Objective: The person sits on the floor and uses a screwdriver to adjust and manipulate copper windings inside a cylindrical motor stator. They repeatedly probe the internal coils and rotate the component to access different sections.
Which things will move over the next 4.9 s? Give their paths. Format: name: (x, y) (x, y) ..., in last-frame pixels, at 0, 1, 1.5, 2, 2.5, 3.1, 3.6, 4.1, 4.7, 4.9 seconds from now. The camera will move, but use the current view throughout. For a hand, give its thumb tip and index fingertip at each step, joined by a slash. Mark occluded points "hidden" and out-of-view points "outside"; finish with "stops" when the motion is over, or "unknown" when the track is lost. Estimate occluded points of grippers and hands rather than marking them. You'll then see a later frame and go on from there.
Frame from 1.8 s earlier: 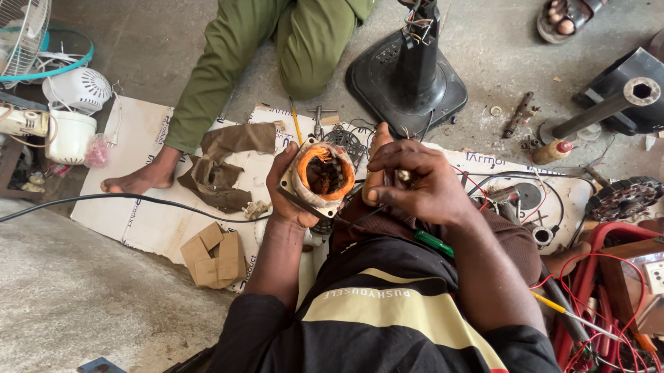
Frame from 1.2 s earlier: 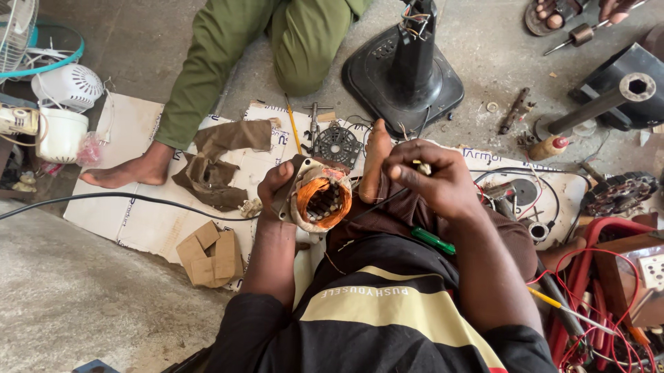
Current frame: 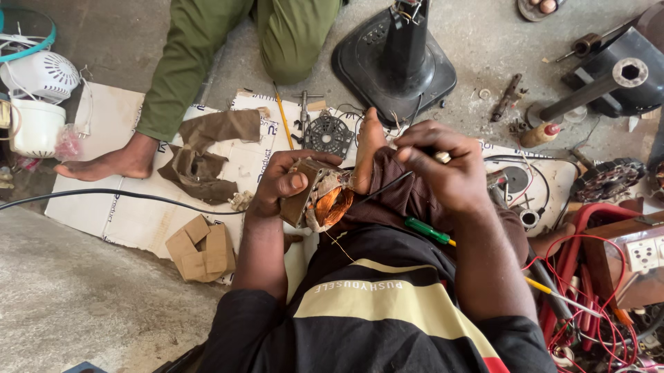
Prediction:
copper-wound motor stator: (319, 197) (322, 197) (326, 198) (327, 199) (313, 187) (321, 187) (316, 178) (319, 182) (313, 170) (313, 171)
small yellow-handled screwdriver: (442, 157) (396, 170) (394, 164) (384, 163) (441, 153) (431, 162) (444, 142) (381, 148) (402, 147) (390, 152)
left hand: (299, 181)/(334, 161) (306, 179)/(340, 162) (311, 182)/(344, 166) (306, 179)/(344, 170) (286, 154)/(327, 162) (298, 159)/(330, 162) (291, 146)/(316, 153) (295, 149)/(323, 160) (286, 140)/(324, 148) (284, 138)/(323, 144)
right hand: (399, 158)/(397, 147) (362, 175)/(365, 170) (362, 168)/(358, 158) (354, 168)/(351, 160) (433, 141)/(439, 110) (448, 143)/(454, 136) (462, 136)/(467, 130) (394, 161)/(403, 152) (415, 160)/(424, 153) (406, 165)/(415, 158)

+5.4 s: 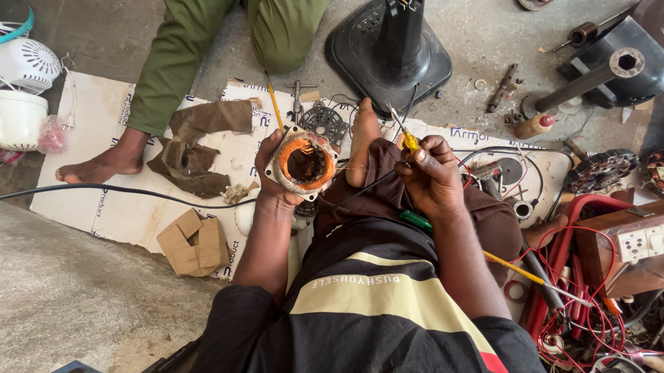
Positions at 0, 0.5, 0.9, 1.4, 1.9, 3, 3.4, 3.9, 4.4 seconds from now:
copper-wound motor stator: (302, 164) (299, 160) (298, 161) (292, 153) (291, 148) (286, 145) (292, 147) (312, 144) (329, 138)
small yellow-handled screwdriver: (408, 137) (405, 142) (422, 138) (395, 155) (384, 156) (413, 155) (410, 162) (434, 142) (427, 163)
left hand: (271, 131)/(314, 137) (269, 128)/(317, 132) (268, 128)/(315, 134) (267, 125)/(310, 126) (266, 122)/(312, 120) (258, 130)/(303, 117) (264, 128)/(312, 121) (277, 120)/(313, 114) (297, 124)/(322, 118)
right hand: (419, 154)/(427, 149) (416, 158)/(425, 153) (431, 149)/(434, 148) (406, 167)/(417, 161) (399, 165)/(409, 158) (425, 160)/(430, 158) (422, 163)/(425, 161) (440, 147)/(440, 139) (408, 161)/(407, 155)

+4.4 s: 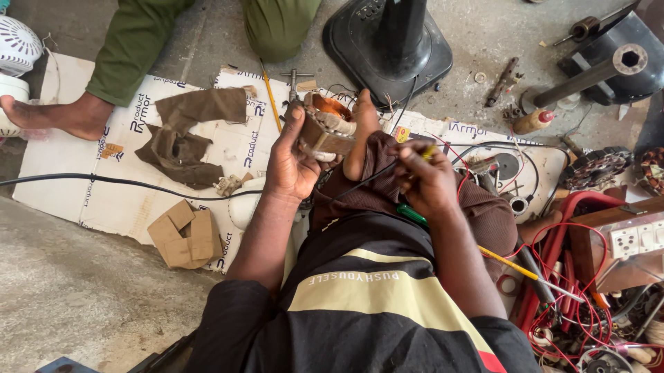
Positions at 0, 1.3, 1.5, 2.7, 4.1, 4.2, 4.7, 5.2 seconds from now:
copper-wound motor stator: (326, 127) (364, 150) (361, 152) (357, 150) (398, 147) (400, 152) (389, 150) (325, 140)
small yellow-handled screwdriver: (426, 154) (395, 165) (391, 167) (402, 149) (422, 161) (426, 165) (420, 161) (464, 184)
left hand: (293, 113)/(319, 107) (334, 143)/(352, 141) (329, 149)/(371, 143) (345, 145)/(359, 137) (388, 159)/(387, 158) (380, 161)/(378, 157) (379, 136)/(383, 133) (326, 120)/(338, 121)
right hand: (407, 152)/(406, 146) (403, 142)/(375, 151) (403, 140)/(371, 156) (389, 139)/(376, 161) (395, 168)/(395, 148) (401, 169)/(400, 150) (416, 166)/(398, 183) (473, 163)/(468, 154)

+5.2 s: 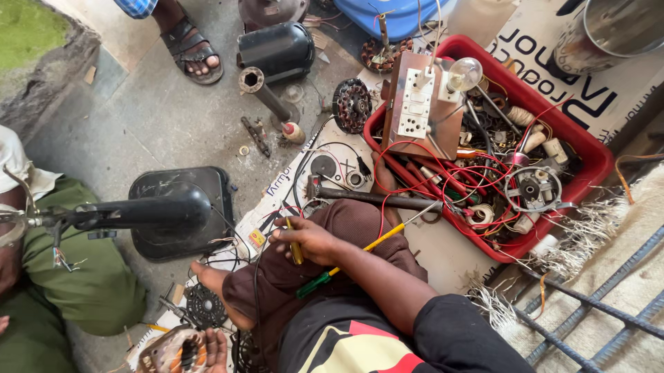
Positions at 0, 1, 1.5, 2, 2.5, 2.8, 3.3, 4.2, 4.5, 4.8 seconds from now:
copper-wound motor stator: (178, 354) outside outside outside outside outside outside outside outside outside
small yellow-handled screwdriver: (294, 245) (282, 236) (273, 233) (274, 230) (273, 230) (273, 229) (271, 228) stops
left hand: (155, 352)/(174, 325) outside outside outside outside outside outside outside outside outside
right hand: (277, 233)/(274, 224) (285, 236)/(272, 218) (276, 233)/(257, 219) (277, 229)/(258, 215) (275, 230)/(257, 216) stops

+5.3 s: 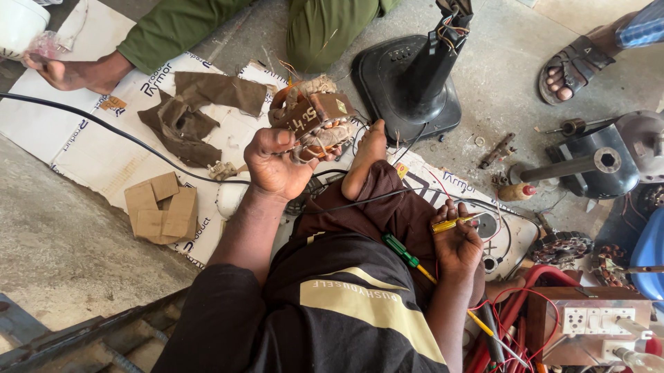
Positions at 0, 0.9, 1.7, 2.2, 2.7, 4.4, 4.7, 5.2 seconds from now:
copper-wound motor stator: (314, 119) (317, 122) (316, 113) (327, 113) (329, 138) (424, 203) (414, 201) (436, 211)
small yellow-handled screwdriver: (453, 223) (454, 221) (453, 220) (453, 220) (450, 231) (426, 244) (435, 222) hidden
left hand: (284, 139)/(295, 88) (292, 142)/(303, 89) (300, 116)/(315, 90) (288, 93)/(342, 110) (305, 116)/(333, 119) (438, 211)/(427, 207) (415, 205)/(408, 201) (435, 215)/(435, 196)
right hand: (461, 225)/(461, 204) (462, 223)/(463, 202) (460, 222)/(461, 202) (460, 223)/(461, 203) (460, 235)/(461, 216) (432, 226)/(418, 223) (427, 220)/(412, 215) (449, 235)/(427, 215)

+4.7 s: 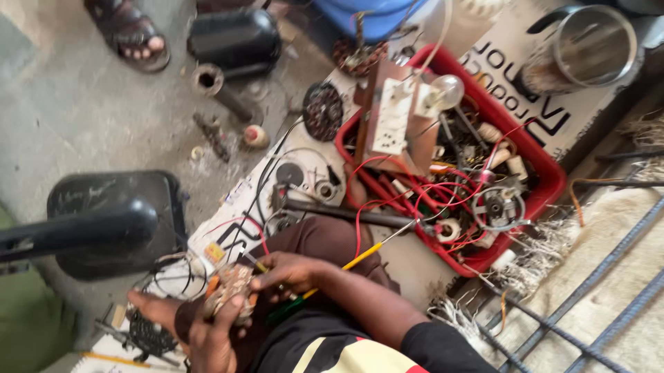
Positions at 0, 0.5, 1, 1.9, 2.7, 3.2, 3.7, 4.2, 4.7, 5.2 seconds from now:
copper-wound motor stator: (230, 293) (241, 289) (249, 298) (262, 298) (247, 301) outside outside outside outside outside
small yellow-handled screwdriver: (258, 265) hidden hidden hidden hidden (274, 287) (275, 305) (275, 306) (276, 298) (274, 294)
left hand: (234, 300)/(230, 289) (240, 328)/(223, 288) (250, 344)/(227, 274) (268, 350)/(257, 285) (234, 333)/(235, 285) outside outside outside outside outside
right hand: (253, 287)/(247, 288) (272, 272)/(248, 279) (280, 274)/(259, 283) (292, 271)/(275, 286) (280, 268)/(266, 293) (272, 268)/(254, 290) (267, 282)/(265, 301) (264, 281)/(265, 302) (264, 274)/(266, 295) (264, 270)/(264, 290)

